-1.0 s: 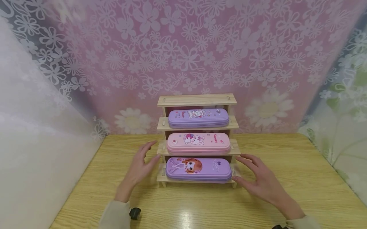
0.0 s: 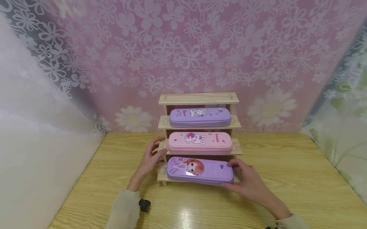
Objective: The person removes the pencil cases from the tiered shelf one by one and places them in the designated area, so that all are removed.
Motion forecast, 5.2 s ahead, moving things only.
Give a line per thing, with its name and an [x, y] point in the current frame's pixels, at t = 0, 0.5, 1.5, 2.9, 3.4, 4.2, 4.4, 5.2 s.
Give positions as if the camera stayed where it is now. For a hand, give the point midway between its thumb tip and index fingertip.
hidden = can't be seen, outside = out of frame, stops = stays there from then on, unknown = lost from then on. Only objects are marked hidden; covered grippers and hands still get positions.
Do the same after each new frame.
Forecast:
purple pencil case with girl picture: [200, 170] [215, 171] [251, 172] [277, 154] [261, 157] [255, 160] stops
right hand: [228, 175] [238, 174] [276, 173] [294, 164] [274, 171] [267, 161] [258, 157] [230, 145]

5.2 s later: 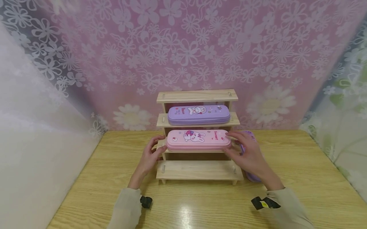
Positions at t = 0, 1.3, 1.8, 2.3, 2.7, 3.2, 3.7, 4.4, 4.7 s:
pink pencil case with bunny picture: [199, 139] [209, 144] [223, 147] [242, 150] [261, 150] [286, 150] [296, 149] [290, 149] [287, 151]
right hand: [229, 143] [232, 147] [247, 152] [267, 155] [288, 157] [312, 159] [318, 159] [309, 158] [306, 161]

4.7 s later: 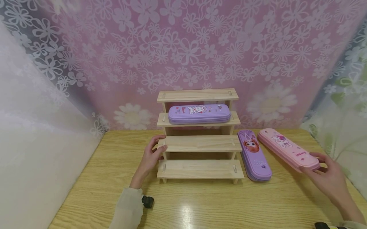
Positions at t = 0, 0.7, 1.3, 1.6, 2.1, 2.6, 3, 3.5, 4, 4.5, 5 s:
pink pencil case with bunny picture: [288, 149] [284, 156] [280, 155] stops
purple pencil case with bunny picture: [200, 113] [200, 113] [200, 113] [200, 113] [200, 113] [200, 113] [200, 113] [199, 114] [198, 115] [206, 120] [216, 125]
right hand: [307, 160] [299, 171] [301, 160] [289, 147] [263, 131] [243, 120] [231, 114] [226, 116] [222, 117] [229, 125] [239, 132]

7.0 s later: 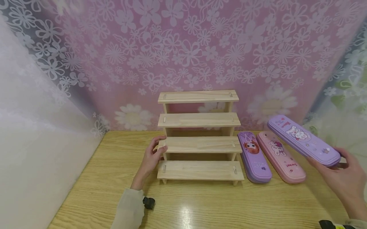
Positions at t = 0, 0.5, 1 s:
purple pencil case with bunny picture: [303, 140] [310, 151] [307, 153]
right hand: [324, 153] [330, 162] [327, 166]

